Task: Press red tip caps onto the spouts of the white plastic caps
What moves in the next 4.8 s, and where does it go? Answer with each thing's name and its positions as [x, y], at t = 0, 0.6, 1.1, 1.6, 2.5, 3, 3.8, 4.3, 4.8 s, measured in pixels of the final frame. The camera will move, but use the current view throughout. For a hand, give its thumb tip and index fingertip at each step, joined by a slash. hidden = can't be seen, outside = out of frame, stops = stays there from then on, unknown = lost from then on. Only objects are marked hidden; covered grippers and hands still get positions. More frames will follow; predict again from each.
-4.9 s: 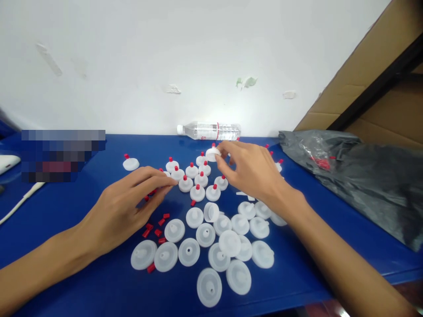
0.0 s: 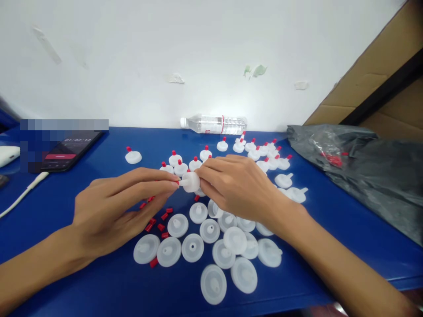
white plastic spout cap: [190, 182] [191, 184] [174, 198] [174, 198] [174, 198] [174, 198] [174, 198] [174, 198] [174, 190]
white plastic spout cap: [215, 209] [215, 209] [215, 209] [215, 209] [213, 205] [206, 171] [190, 175] [184, 185] [197, 167]
red tip cap: [177, 183] hidden hidden hidden hidden hidden hidden [167, 189] hidden
right hand: [201, 177]/[201, 181] [202, 177]/[200, 181] [194, 184]/[193, 185] [196, 180]/[198, 184] [209, 211]/[207, 198] [203, 180]/[194, 166] [181, 195]/[182, 170] [175, 209]/[179, 183] [202, 176]/[189, 172]

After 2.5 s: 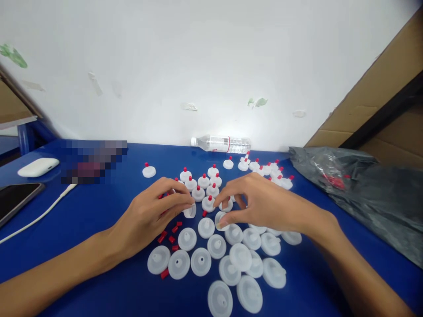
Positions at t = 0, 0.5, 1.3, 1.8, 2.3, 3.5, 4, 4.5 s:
white plastic spout cap: [190, 210] [190, 210] [190, 210] [190, 210] [189, 204] [184, 210] [190, 219] [183, 214]
white plastic spout cap: [221, 220] [216, 189] [204, 192] [199, 201] [209, 185] hidden hidden hidden
white plastic spout cap: [206, 227] [206, 227] [206, 227] [206, 227] [206, 227] [206, 227] [207, 217] [219, 181]
left hand: [183, 202]/[194, 204] [186, 200]/[188, 202] [183, 202]/[189, 201] [183, 205]/[190, 204] [187, 201]/[195, 196] [182, 194]/[193, 193] [187, 210]/[200, 209] [188, 207]/[201, 203]
right hand: [217, 226]/[216, 213] [213, 196]/[206, 184] [195, 209]/[197, 187] [190, 221]/[195, 199] [213, 192]/[202, 188] [221, 180]/[221, 183] [206, 215]/[207, 216] [214, 188]/[216, 185]

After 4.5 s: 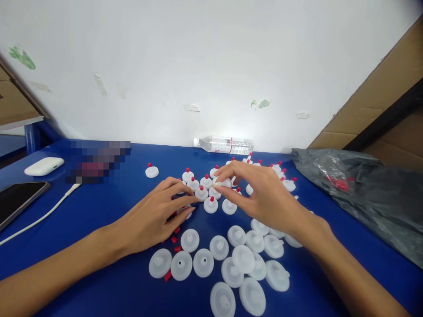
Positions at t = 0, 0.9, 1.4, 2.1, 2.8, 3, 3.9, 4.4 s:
white plastic spout cap: [186, 214] [174, 205] stops
white plastic spout cap: [221, 181] [218, 179] [219, 177] [223, 183] [222, 184] [222, 184] [217, 176] [203, 196]
left hand: [191, 207]/[203, 203] [168, 182]/[184, 181] [176, 186]/[187, 183] [166, 185]/[170, 185] [178, 188]/[172, 193] [177, 188]/[172, 193] [171, 171]/[175, 169] unknown
right hand: [217, 189]/[219, 186] [219, 185]/[214, 183] [220, 181]/[218, 179] [219, 183]/[217, 182] [218, 184]/[216, 183] [217, 184]/[215, 183] [224, 183]/[209, 179] [198, 206]/[197, 192]

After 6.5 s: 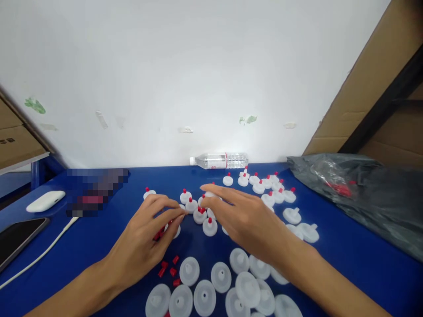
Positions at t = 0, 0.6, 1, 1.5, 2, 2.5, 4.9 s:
white plastic spout cap: [210, 197] [216, 228] [213, 237] stops
red tip cap: [185, 226] [203, 234] [215, 240] stops
left hand: [179, 217]/[190, 216] [166, 204]/[168, 214] [163, 199]/[156, 213] [165, 206]/[159, 221] [169, 201]/[171, 200] [168, 204]/[174, 203] [168, 212]/[177, 217]
right hand: [218, 203]/[203, 204] [209, 220]/[215, 224] [226, 183]/[227, 189] [240, 180]/[238, 179] [236, 180]/[232, 183] [264, 216]/[256, 205] unknown

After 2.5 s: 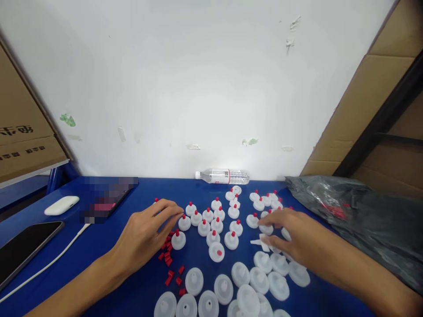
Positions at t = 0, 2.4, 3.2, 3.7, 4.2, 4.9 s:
white plastic spout cap: [264, 242] hidden hidden hidden [319, 240] [319, 240]
white plastic spout cap: hidden [277, 243] [277, 242] [270, 225] [283, 214] [292, 219]
left hand: [178, 216]/[183, 215] [178, 223]/[185, 228] [179, 220]/[184, 225] [178, 219]/[182, 225] [179, 227]/[187, 226] [186, 226]/[192, 221]

